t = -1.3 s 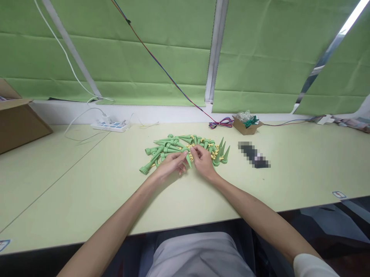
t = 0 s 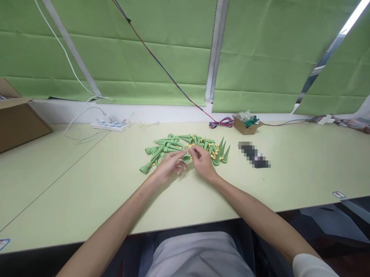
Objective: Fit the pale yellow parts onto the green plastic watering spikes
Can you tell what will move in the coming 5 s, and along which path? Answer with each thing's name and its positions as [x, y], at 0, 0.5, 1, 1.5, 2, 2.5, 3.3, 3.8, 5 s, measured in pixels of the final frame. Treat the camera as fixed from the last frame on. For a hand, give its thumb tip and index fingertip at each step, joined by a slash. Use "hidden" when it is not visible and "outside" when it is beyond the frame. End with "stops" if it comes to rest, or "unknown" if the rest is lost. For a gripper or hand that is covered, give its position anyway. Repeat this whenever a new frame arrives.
left hand: [189, 149]/[188, 156] [190, 156]/[187, 155] [189, 157]/[190, 152] [190, 151]/[187, 161] [189, 158]/[189, 155] [187, 149]/[186, 158] [189, 156]/[189, 154] [189, 151]/[186, 155] [189, 158]/[188, 151]

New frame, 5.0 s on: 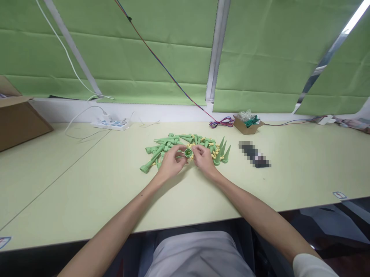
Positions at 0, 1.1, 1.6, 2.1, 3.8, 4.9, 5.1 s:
left hand: [189, 157]/[189, 151] [192, 155]/[184, 162] [190, 156]/[190, 152] [187, 146]/[188, 154] [184, 144]/[184, 155] [193, 156]/[186, 161] [191, 156]/[187, 160]

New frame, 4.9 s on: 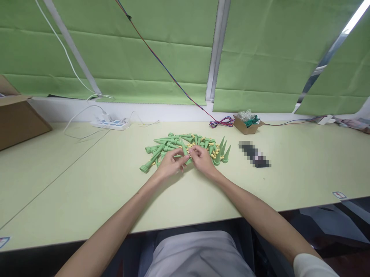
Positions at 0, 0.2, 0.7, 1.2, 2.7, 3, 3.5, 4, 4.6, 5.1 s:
green plastic watering spike: [185, 152] [186, 151] [188, 153] [188, 152] [190, 161] [189, 158] [190, 154] [189, 151] [188, 151] [187, 157]
left hand: [193, 156]/[186, 161] [191, 156]/[187, 160] [188, 157]/[191, 155] [191, 151]/[187, 148] [193, 153]/[187, 156] [191, 156]/[190, 156] [189, 158]/[192, 161] [192, 157]/[192, 149] [185, 147]/[188, 159] [188, 153]/[186, 157]

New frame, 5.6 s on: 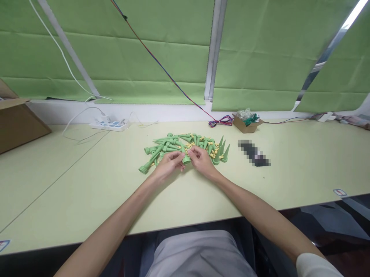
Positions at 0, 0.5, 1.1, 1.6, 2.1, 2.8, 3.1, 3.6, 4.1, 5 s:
green plastic watering spike: [185, 155] [185, 154] [186, 154] [184, 152] [184, 152] [186, 152] [185, 152] [185, 153] [184, 152] [182, 168]
pale yellow valve body: [188, 152] [188, 153] [190, 155] [188, 151] [187, 156] [187, 157] [186, 158] [186, 158] [186, 153] [187, 167]
left hand: [188, 154]/[185, 161] [189, 155]/[185, 162] [189, 157]/[183, 165] [190, 151]/[188, 154] [187, 151]/[187, 161] [186, 153]/[185, 163] [186, 152]/[185, 163] [186, 153]/[185, 163] [186, 149]/[186, 156] [181, 162]/[179, 165]
right hand: [187, 150]/[191, 157] [187, 150]/[193, 158] [187, 151]/[193, 159] [188, 148]/[191, 155] [184, 155]/[190, 159] [184, 158]/[189, 163] [184, 159]/[188, 163] [184, 160]/[187, 163] [183, 153]/[188, 157] [188, 148]/[191, 157]

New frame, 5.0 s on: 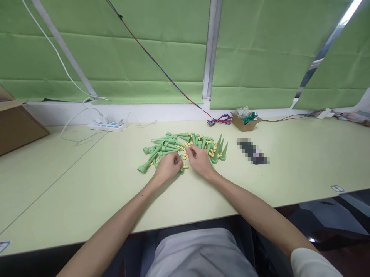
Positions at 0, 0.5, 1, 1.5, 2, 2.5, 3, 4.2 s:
left hand: [180, 161]/[178, 165] [181, 148]/[177, 158] [177, 152]/[179, 148] [177, 157]/[176, 149] [176, 157]/[177, 152] [184, 156]/[188, 155] [183, 155]/[185, 160] [187, 164]/[188, 166]
right hand: [186, 148]/[189, 156] [187, 154]/[183, 153] [191, 156]/[183, 154] [190, 159]/[183, 162] [188, 159]/[185, 162] [185, 149]/[184, 152] [186, 149]/[185, 153] [190, 146]/[189, 149]

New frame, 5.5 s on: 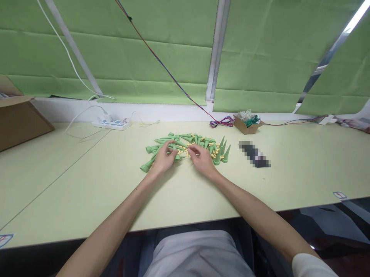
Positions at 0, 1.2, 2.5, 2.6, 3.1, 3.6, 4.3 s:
left hand: [179, 149]/[177, 143] [186, 151]/[181, 154] [187, 150]/[180, 155] [187, 150]/[180, 155] [187, 149]/[181, 155] [189, 150]/[181, 157] [185, 148]/[180, 154]
right hand: [189, 149]/[186, 150] [184, 155]/[183, 155] [183, 155]/[184, 156] [183, 155]/[184, 157] [184, 153]/[188, 161] [185, 150]/[188, 164] [182, 155]/[183, 152]

